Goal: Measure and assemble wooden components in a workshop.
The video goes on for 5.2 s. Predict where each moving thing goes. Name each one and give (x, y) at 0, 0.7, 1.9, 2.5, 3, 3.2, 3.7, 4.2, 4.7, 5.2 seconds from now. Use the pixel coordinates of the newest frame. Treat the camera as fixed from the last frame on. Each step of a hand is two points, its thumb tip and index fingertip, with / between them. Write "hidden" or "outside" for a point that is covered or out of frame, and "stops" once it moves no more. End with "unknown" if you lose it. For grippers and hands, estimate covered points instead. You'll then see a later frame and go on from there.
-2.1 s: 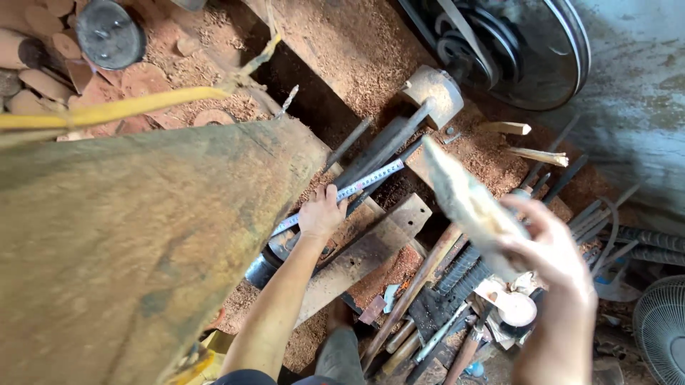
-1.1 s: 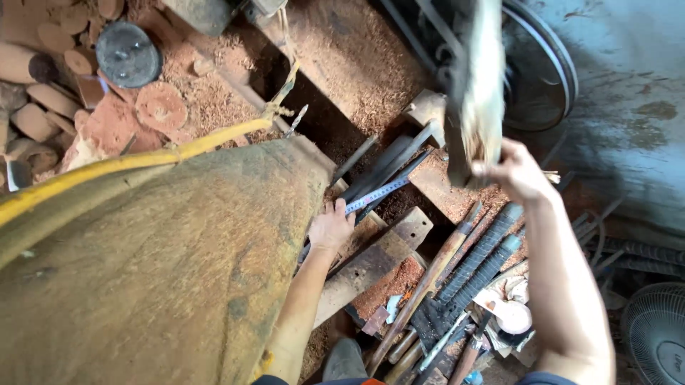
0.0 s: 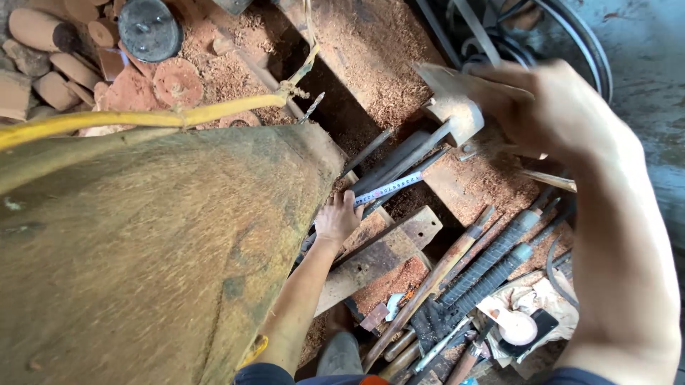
white measuring tape strip: (380, 191) (380, 192) (370, 196) (369, 198) (368, 199) (382, 191) (379, 194) (379, 192) (371, 198) (296, 227)
rough pale wood chunk: (471, 98) (412, 93) (396, 109) (356, 129) (390, 133) (393, 93) (352, 105) (353, 74) (357, 21) (391, 110)
right hand: (483, 90)/(476, 85) (402, 106)/(416, 106) (384, 144)/(388, 125) (364, 153)/(358, 132) (387, 151)/(393, 132) (396, 101)/(393, 98) (371, 121)/(356, 103) (364, 111)/(359, 93) (389, 68)/(360, 57) (447, 134)/(448, 120)

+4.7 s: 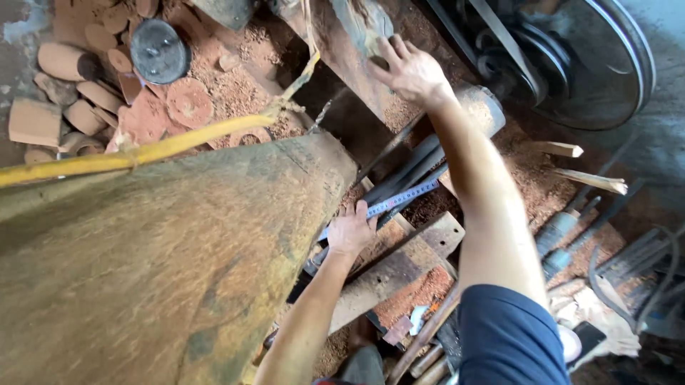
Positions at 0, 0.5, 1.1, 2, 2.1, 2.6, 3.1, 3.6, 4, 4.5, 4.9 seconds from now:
white measuring tape strip: (387, 204) (312, 237) outside outside outside outside outside outside outside outside outside
rough pale wood chunk: (362, 24) (400, 114) hidden hidden hidden hidden hidden hidden hidden hidden hidden
left hand: (375, 214)/(361, 206) (376, 216)/(361, 202) (264, 376)/(257, 369) outside outside outside outside outside outside outside outside
right hand: (399, 68)/(368, 60) (463, 135)/(463, 120) outside/(395, 381) outside/(261, 370) outside/(259, 372) outside/(248, 379) outside/(247, 378) outside/(253, 383) outside (333, 367)/(334, 362) (295, 364)/(298, 359)

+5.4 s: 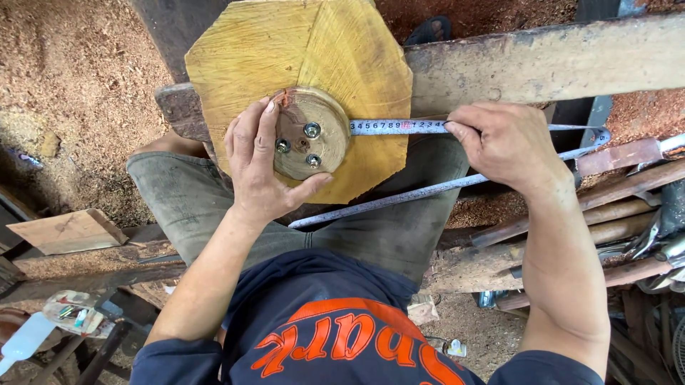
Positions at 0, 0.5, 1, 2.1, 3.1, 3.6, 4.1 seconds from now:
white measuring tape strip: (482, 178) (533, 161) (538, 173) (537, 162) (486, 206) hidden hidden
round wooden disc with three bolts: (308, 134) (309, 135) (305, 138) (308, 137) (302, 141) (294, 152) (284, 163)
right hand: (450, 125)/(452, 125) (422, 128)/(423, 121) (422, 132)/(422, 122) (420, 127)/(416, 121) (455, 135)/(447, 126) unknown

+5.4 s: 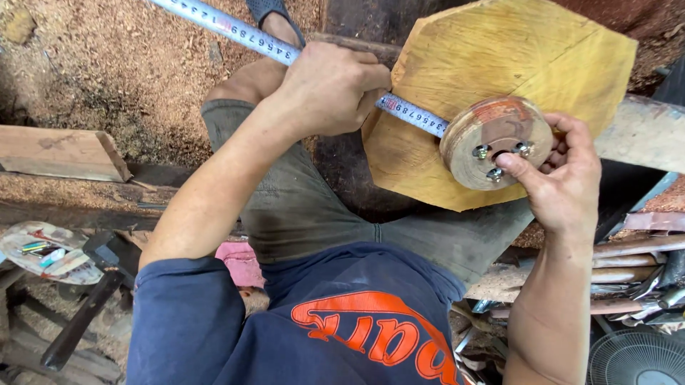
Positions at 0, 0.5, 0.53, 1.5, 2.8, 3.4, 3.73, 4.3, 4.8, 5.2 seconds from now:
white measuring tape strip: (280, 51) (278, 53) (278, 54) (284, 56) (400, 217) (285, 294) (285, 292) (399, 240) (474, 145) (564, 29)
left hand: (375, 90)/(374, 90) (373, 85)/(377, 89) (373, 85)/(376, 89) (374, 83)/(370, 91) (385, 220)/(386, 215) (418, 199)/(423, 204) (418, 201)/(423, 203) (377, 239)/(382, 224) unknown
right hand: (498, 159)/(537, 117) (502, 157)/(537, 124) (502, 157)/(537, 124) (502, 156)/(536, 123) (494, 157)/(533, 108) (496, 156)/(523, 113) (499, 157)/(522, 122) (498, 154)/(535, 102) (503, 156)/(547, 102) (502, 158)/(541, 103)

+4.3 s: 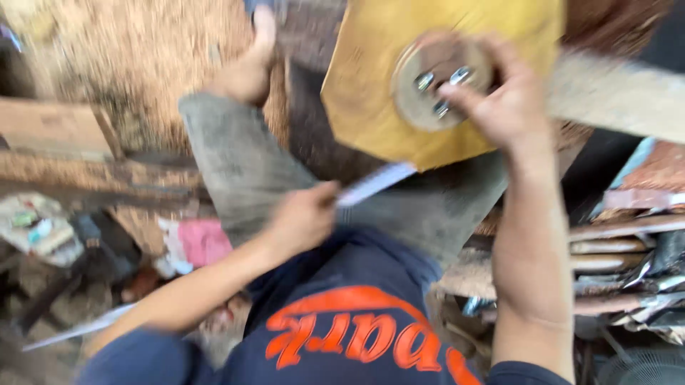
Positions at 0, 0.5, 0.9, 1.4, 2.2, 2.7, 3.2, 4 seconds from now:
white measuring tape strip: (359, 190) (426, 75) outside outside outside outside outside outside
round wooden disc with three bolts: (441, 80) (441, 83) (439, 85) (439, 83) (438, 79) (435, 79) (444, 95) (444, 95)
right hand: (446, 90)/(475, 33) (448, 88)/(488, 33) (448, 90)/(485, 39) (448, 86)/(486, 36) (446, 82)/(485, 30) (441, 84)/(482, 30) (445, 105)/(505, 55) (560, 257)/(567, 249)

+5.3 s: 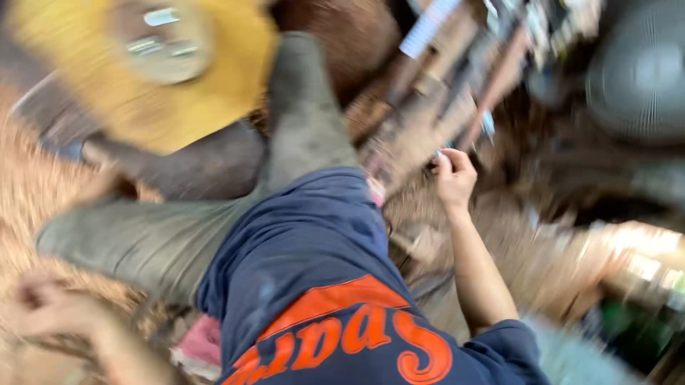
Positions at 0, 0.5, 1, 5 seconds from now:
small reddish sandpaper strip: hidden (362, 162) (433, 132) hidden
left hand: (40, 282)/(33, 284) outside (13, 187)/outside outside
right hand: (441, 158)/(442, 154) (364, 172)/(368, 175) (426, 135)/(430, 138) unknown

